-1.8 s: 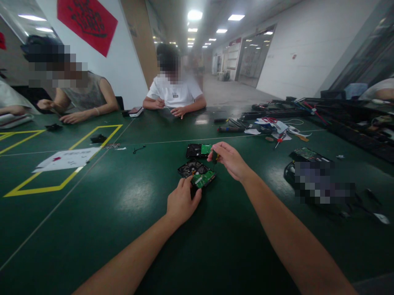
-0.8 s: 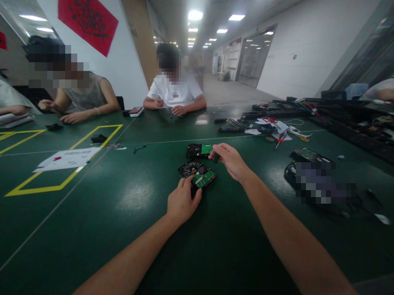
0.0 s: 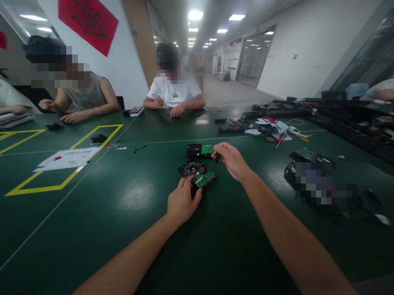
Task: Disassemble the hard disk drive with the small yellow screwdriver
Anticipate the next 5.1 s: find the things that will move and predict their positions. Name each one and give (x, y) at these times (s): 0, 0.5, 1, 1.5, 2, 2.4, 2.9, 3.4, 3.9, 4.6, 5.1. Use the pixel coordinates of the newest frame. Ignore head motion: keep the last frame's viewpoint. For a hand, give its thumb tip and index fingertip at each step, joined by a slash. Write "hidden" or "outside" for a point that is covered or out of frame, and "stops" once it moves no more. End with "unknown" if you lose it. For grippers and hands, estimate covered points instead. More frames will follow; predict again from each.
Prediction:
small yellow and black screwdriver: (217, 158) (218, 157) (219, 157) (217, 156) (218, 158) (218, 155) (216, 157) (215, 158) (216, 155) (216, 150) (215, 149)
right hand: (215, 146)/(215, 150) (220, 144)/(211, 151) (217, 144)/(215, 150) (217, 144)/(212, 149) (215, 146)/(213, 152) (220, 143)/(213, 150) (215, 146)/(214, 148) (211, 147)/(214, 150) (216, 143)/(210, 147) (214, 155)/(208, 143) (212, 154)/(210, 144)

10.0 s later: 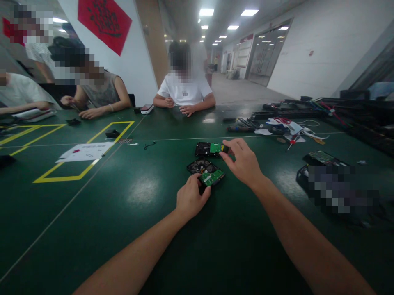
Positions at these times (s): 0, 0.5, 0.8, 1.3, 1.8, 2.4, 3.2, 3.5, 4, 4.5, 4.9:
small yellow and black screwdriver: (224, 149) (227, 149) (231, 148) (234, 147) (231, 149) (228, 148) (230, 148) (232, 148) (230, 149) (233, 149) (227, 148)
right hand: (225, 153)/(222, 143) (226, 150)/(224, 142) (227, 148)/(227, 143) (229, 148)/(228, 142) (227, 150)/(227, 146) (227, 151)/(225, 145) (227, 150)/(225, 144) (228, 149)/(230, 144) (227, 150)/(230, 145) (228, 149)/(228, 146) (226, 153)/(225, 142)

